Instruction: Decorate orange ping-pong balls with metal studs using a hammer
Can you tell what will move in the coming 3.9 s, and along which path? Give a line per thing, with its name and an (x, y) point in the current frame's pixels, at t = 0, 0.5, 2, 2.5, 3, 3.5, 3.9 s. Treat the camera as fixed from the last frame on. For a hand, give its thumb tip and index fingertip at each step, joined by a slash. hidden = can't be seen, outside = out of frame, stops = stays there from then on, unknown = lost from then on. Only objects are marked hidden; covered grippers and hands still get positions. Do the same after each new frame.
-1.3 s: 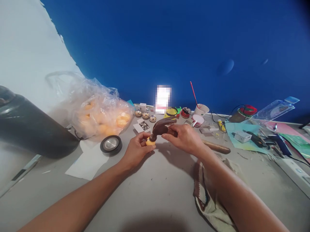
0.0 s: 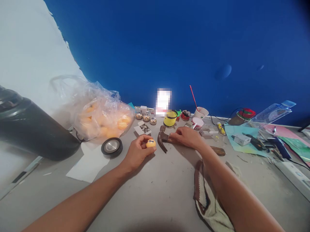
right hand: (171, 134)/(178, 138) (181, 131)/(184, 132) (144, 124)/(145, 125) (154, 125)/(155, 127) (153, 126)/(155, 129) (163, 138)/(162, 139) (161, 144)/(161, 144)

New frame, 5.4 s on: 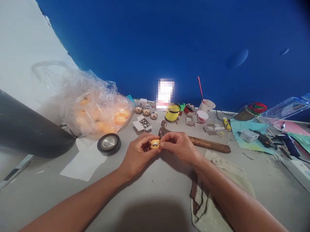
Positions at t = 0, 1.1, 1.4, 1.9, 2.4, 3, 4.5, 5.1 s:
orange ping-pong ball with studs: (155, 144) (155, 143) (152, 141) (151, 142) stops
wooden-handled claw hammer: (192, 140) (192, 140) (190, 140) (189, 138) (188, 140) (188, 137) (184, 131) (186, 136)
left hand: (161, 149)/(160, 140) (163, 151)/(160, 138) (158, 148)/(157, 136) (156, 148)/(156, 139) (157, 149)/(156, 140) (158, 149)/(157, 140) (156, 146)/(153, 138) (157, 148)/(154, 138)
right hand: (160, 145)/(160, 146) (171, 135)/(171, 136) (172, 138)/(172, 135) (170, 135)/(174, 133) (170, 137)/(173, 135) (168, 138)/(174, 136) (163, 132)/(173, 134) (166, 135)/(174, 135)

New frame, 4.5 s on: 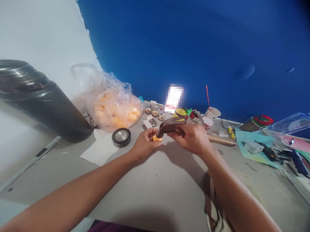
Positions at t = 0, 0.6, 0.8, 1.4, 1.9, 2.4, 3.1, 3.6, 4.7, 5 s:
wooden-handled claw hammer: (190, 132) (191, 137) (191, 137) (191, 138) (191, 136) (192, 137) (194, 136) (195, 140) (194, 144) (194, 144)
right hand: (171, 131)/(180, 134) (173, 134)/(180, 136) (173, 135)/(180, 137) (173, 135)/(181, 138) (174, 135)/(180, 138) (173, 135)/(180, 137) (176, 133)/(181, 133) (176, 140)/(176, 137) (154, 121)/(154, 121) (154, 123)/(152, 123)

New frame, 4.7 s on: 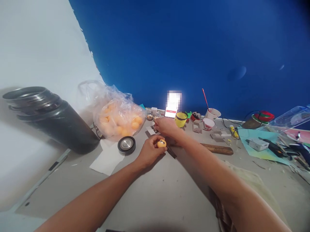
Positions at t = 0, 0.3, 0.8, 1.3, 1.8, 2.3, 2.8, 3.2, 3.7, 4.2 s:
left hand: (166, 149)/(164, 142) (167, 150)/(164, 142) (167, 147)/(164, 136) (170, 147)/(166, 139) (171, 148)/(167, 141) (171, 149)/(166, 144) (170, 148)/(166, 138) (171, 147)/(169, 140) (172, 149)/(173, 144) (171, 149)/(172, 146)
right hand: (157, 127)/(157, 127) (156, 128)/(155, 129) (169, 134)/(169, 134) (170, 143)/(171, 144) (169, 144)/(170, 145) (169, 146)/(169, 147) (173, 140)/(174, 143) (172, 142)/(173, 145) (170, 146)/(171, 148) (169, 146)/(170, 148)

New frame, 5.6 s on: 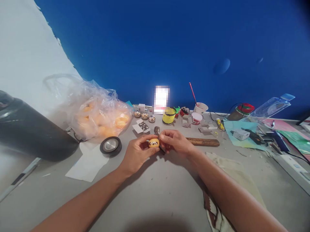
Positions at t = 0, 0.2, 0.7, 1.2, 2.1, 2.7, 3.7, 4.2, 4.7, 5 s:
orange ping-pong ball with studs: (154, 144) (152, 142) (148, 140) (148, 142) (150, 146) (150, 146) (145, 141) stops
wooden-handled claw hammer: (187, 141) (187, 141) (185, 140) (181, 138) (183, 139) (182, 139) (185, 140) stops
left hand: (160, 148)/(158, 139) (157, 145)/(157, 138) (153, 144)/(152, 133) (154, 147)/(154, 139) (156, 149)/(155, 143) (157, 149)/(154, 143) (149, 146)/(149, 139) (151, 146)/(150, 142) stops
right hand: (158, 137)/(162, 143) (162, 135)/(166, 139) (167, 138)/(167, 139) (163, 137)/(170, 137) (163, 137)/(170, 137) (163, 137)/(171, 137) (165, 142)/(165, 138) (148, 126)/(146, 128) (145, 128)/(143, 129) (145, 127)/(143, 127)

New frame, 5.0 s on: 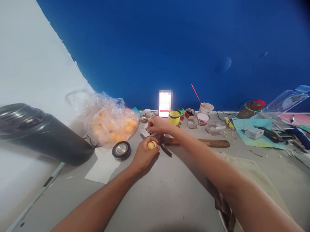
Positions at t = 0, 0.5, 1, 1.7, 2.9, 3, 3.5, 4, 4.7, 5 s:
orange ping-pong ball with studs: (152, 145) (152, 144) (155, 146) (162, 145) (162, 146) (162, 146) (162, 147) (163, 145) (156, 141) (157, 143)
small metal stud: hidden hidden (164, 141) (167, 144) (166, 145) (166, 145) (166, 148) hidden hidden hidden
left hand: (159, 149)/(157, 145) (159, 148)/(157, 144) (164, 149)/(162, 141) (166, 149)/(164, 142) (166, 150)/(165, 142) (166, 150)/(165, 142) (166, 151)/(165, 144) (167, 148)/(165, 140) (161, 144)/(157, 136) (163, 148)/(159, 139)
right hand: (152, 130)/(150, 131) (151, 128)/(147, 127) (165, 142)/(166, 142) (166, 145)/(169, 147) (165, 146)/(168, 148) (165, 146)/(167, 148) (166, 149)/(168, 149) (172, 136)/(175, 141) (177, 134)/(182, 138) (175, 137)/(182, 137)

